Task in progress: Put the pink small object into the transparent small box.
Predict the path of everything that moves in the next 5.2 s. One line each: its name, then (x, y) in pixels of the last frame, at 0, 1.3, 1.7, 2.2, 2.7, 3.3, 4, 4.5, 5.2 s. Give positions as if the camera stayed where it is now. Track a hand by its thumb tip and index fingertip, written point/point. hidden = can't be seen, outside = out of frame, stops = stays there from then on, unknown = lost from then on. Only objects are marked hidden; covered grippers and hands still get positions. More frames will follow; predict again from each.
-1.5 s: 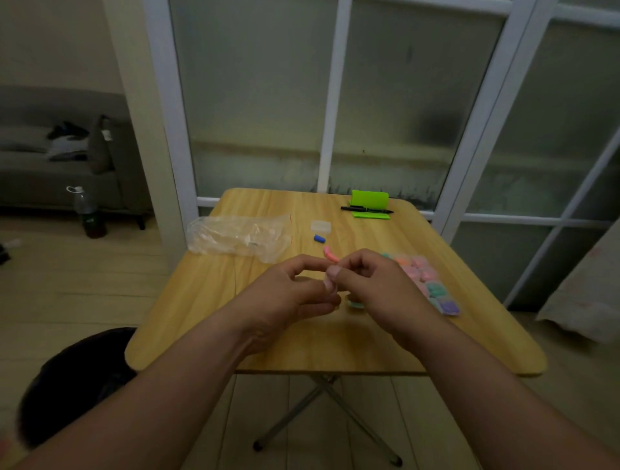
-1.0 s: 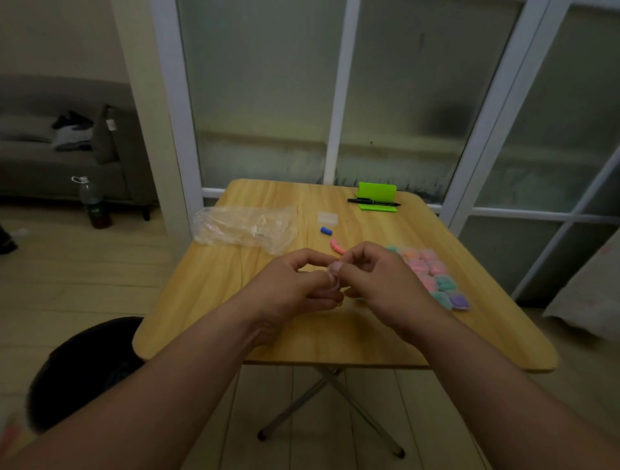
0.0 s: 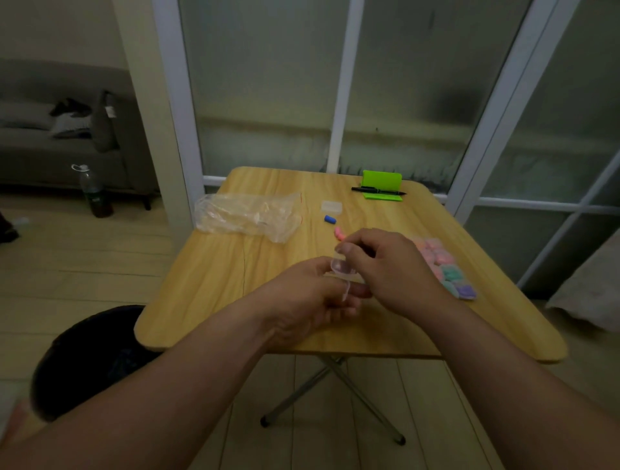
small transparent box: (343, 275) (309, 252) (317, 256) (319, 250) (308, 253) (293, 246) (316, 256) (318, 255) (323, 259)
pink earplug: (343, 238) (343, 231) (324, 250) (315, 266) (309, 265) (294, 257) (316, 267) (318, 271) (322, 271)
pink earplug: (338, 233) (338, 233) (338, 233) (338, 233) (338, 233) (337, 238) (336, 246) (315, 259) (322, 264)
left hand: (347, 299)/(361, 278) (298, 229)/(324, 240) (311, 232)/(334, 240) (316, 232)/(336, 241) (301, 227)/(326, 239) (286, 221)/(311, 231) (311, 229)/(334, 241) (316, 231)/(336, 239) (313, 226)/(338, 249)
right hand: (346, 245)/(339, 252) (341, 226)/(344, 227) (325, 250)/(325, 247) (316, 261)/(313, 256) (364, 231)/(356, 231) (338, 226)/(340, 227) (335, 244)/(341, 241) (320, 257)/(321, 254) (350, 231)/(343, 230)

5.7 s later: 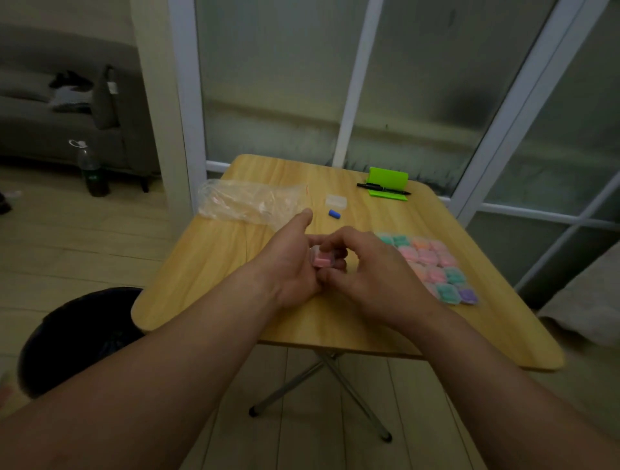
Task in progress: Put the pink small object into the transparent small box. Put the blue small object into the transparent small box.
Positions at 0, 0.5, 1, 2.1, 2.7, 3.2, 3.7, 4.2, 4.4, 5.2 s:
small transparent box: (322, 258) (330, 260) (355, 261) (370, 255) stops
pink earplug: (323, 264) hidden hidden (369, 256) stops
pink earplug: (323, 260) hidden hidden (370, 252) stops
small transparent box: (336, 201) (336, 201) (336, 201) (336, 201) (336, 201) (336, 201) (351, 186) (363, 233) (362, 234) (344, 244)
left hand: (314, 213)/(343, 242) (338, 254)/(344, 251) (354, 260)/(363, 256) (343, 231)/(346, 234) (316, 215)/(323, 214) (277, 172)/(292, 178) (310, 195)/(317, 200) (368, 234)/(368, 224) (361, 245)/(362, 217) (343, 224)/(353, 223)
right hand: (320, 269)/(323, 255) (337, 259)/(349, 212) (348, 268)/(343, 241) (367, 254)/(362, 241) (394, 218)/(384, 216) (344, 201)/(327, 186) (347, 174)/(346, 177) (371, 217)/(358, 225) (386, 213)/(365, 233) (356, 225)/(347, 233)

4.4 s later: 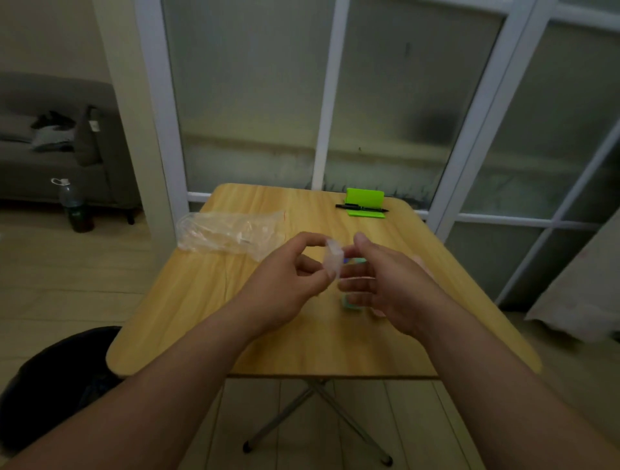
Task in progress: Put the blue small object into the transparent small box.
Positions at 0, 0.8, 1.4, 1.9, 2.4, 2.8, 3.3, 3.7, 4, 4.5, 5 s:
small transparent box: (333, 259) (318, 270) (310, 269) (304, 268) (314, 288) (289, 274) (297, 269) (296, 267) (297, 267) (295, 266) (277, 260)
blue earplug: (346, 258) (346, 258) (346, 258) (346, 258) (346, 258) (346, 258) (342, 252) (339, 247) (336, 242) (291, 271) (274, 264)
left hand: (333, 270)/(333, 242) (314, 250)/(326, 248) (307, 244)/(326, 257) (294, 244)/(297, 250) (311, 253)/(340, 278) (274, 239)/(298, 256) (280, 241)/(305, 261) (278, 240)/(304, 259) (276, 239)/(303, 258) (287, 239)/(320, 251) (256, 230)/(287, 244)
right hand: (355, 237)/(339, 257) (328, 250)/(321, 258) (315, 244)/(306, 260) (321, 248)/(312, 255) (330, 256)/(321, 256) (358, 226)/(350, 225) (344, 259)/(338, 258) (335, 238)/(336, 238) (340, 244)/(335, 239) (298, 269)/(291, 264) (341, 223)/(334, 221)

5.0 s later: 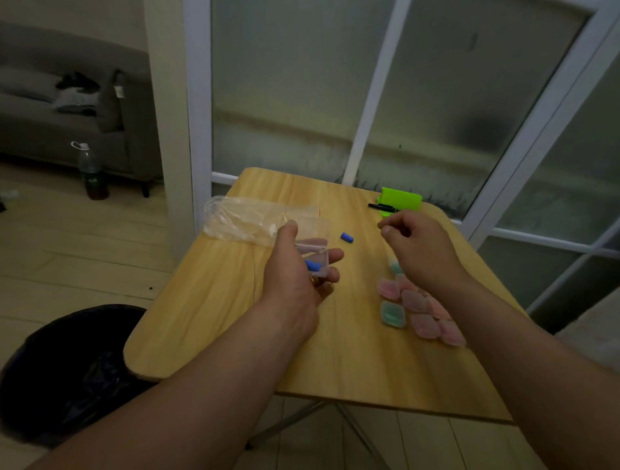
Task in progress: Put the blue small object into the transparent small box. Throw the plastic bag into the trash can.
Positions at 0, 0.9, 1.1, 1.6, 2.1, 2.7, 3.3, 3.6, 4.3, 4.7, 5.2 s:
small transparent box: (314, 260) (298, 252) (329, 261) (348, 275) (353, 277) (371, 274) (372, 271) (371, 272) (382, 268) (397, 251) (382, 263)
blue earplug: (313, 266) (301, 261) (328, 270) (343, 280) (347, 283) (363, 275) (366, 278) (366, 280) (384, 274) (396, 254) (380, 266)
blue earplug: (347, 237) (373, 230) (377, 241) (347, 274) (349, 276) (365, 271) (367, 274) (367, 276) (384, 270) (398, 250) (383, 262)
left hand: (296, 225)/(326, 244) (287, 218)/(315, 242) (315, 226)/(342, 250) (336, 240)/(363, 259) (328, 241)/(360, 264) (360, 259)/(374, 271) (358, 261)/(368, 272) (359, 262)/(369, 275) (380, 266)/(371, 273) (355, 238)/(357, 256) (350, 255)/(353, 259)
right hand: (386, 226)/(378, 224) (370, 234)/(372, 236) (381, 243)/(379, 242) (351, 269)/(350, 262) (383, 233)/(372, 230) (361, 285)/(371, 261) (373, 261)/(365, 285) (371, 262)/(363, 288) (371, 280)/(381, 260) (393, 264)/(388, 237) (383, 272)/(373, 244)

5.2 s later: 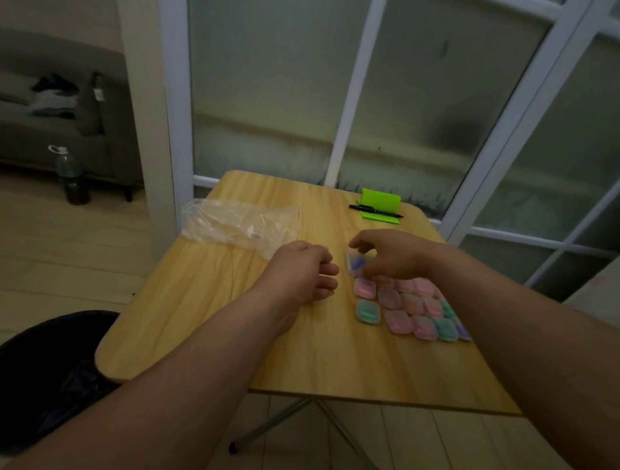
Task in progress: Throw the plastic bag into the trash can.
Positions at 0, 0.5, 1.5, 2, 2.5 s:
small transparent box: (357, 262) hidden hidden hidden (325, 272)
blue earplug: (356, 265) hidden hidden hidden (324, 274)
blue earplug: (359, 261) hidden hidden hidden (326, 270)
clear plastic bag: (240, 225) (240, 225) (7, 336) (4, 358) (2, 381)
left hand: (325, 254)/(329, 259) (225, 230)/(234, 233) outside unknown
right hand: (360, 271)/(351, 244) (280, 242)/(291, 241) (41, 295)/(66, 296) unknown

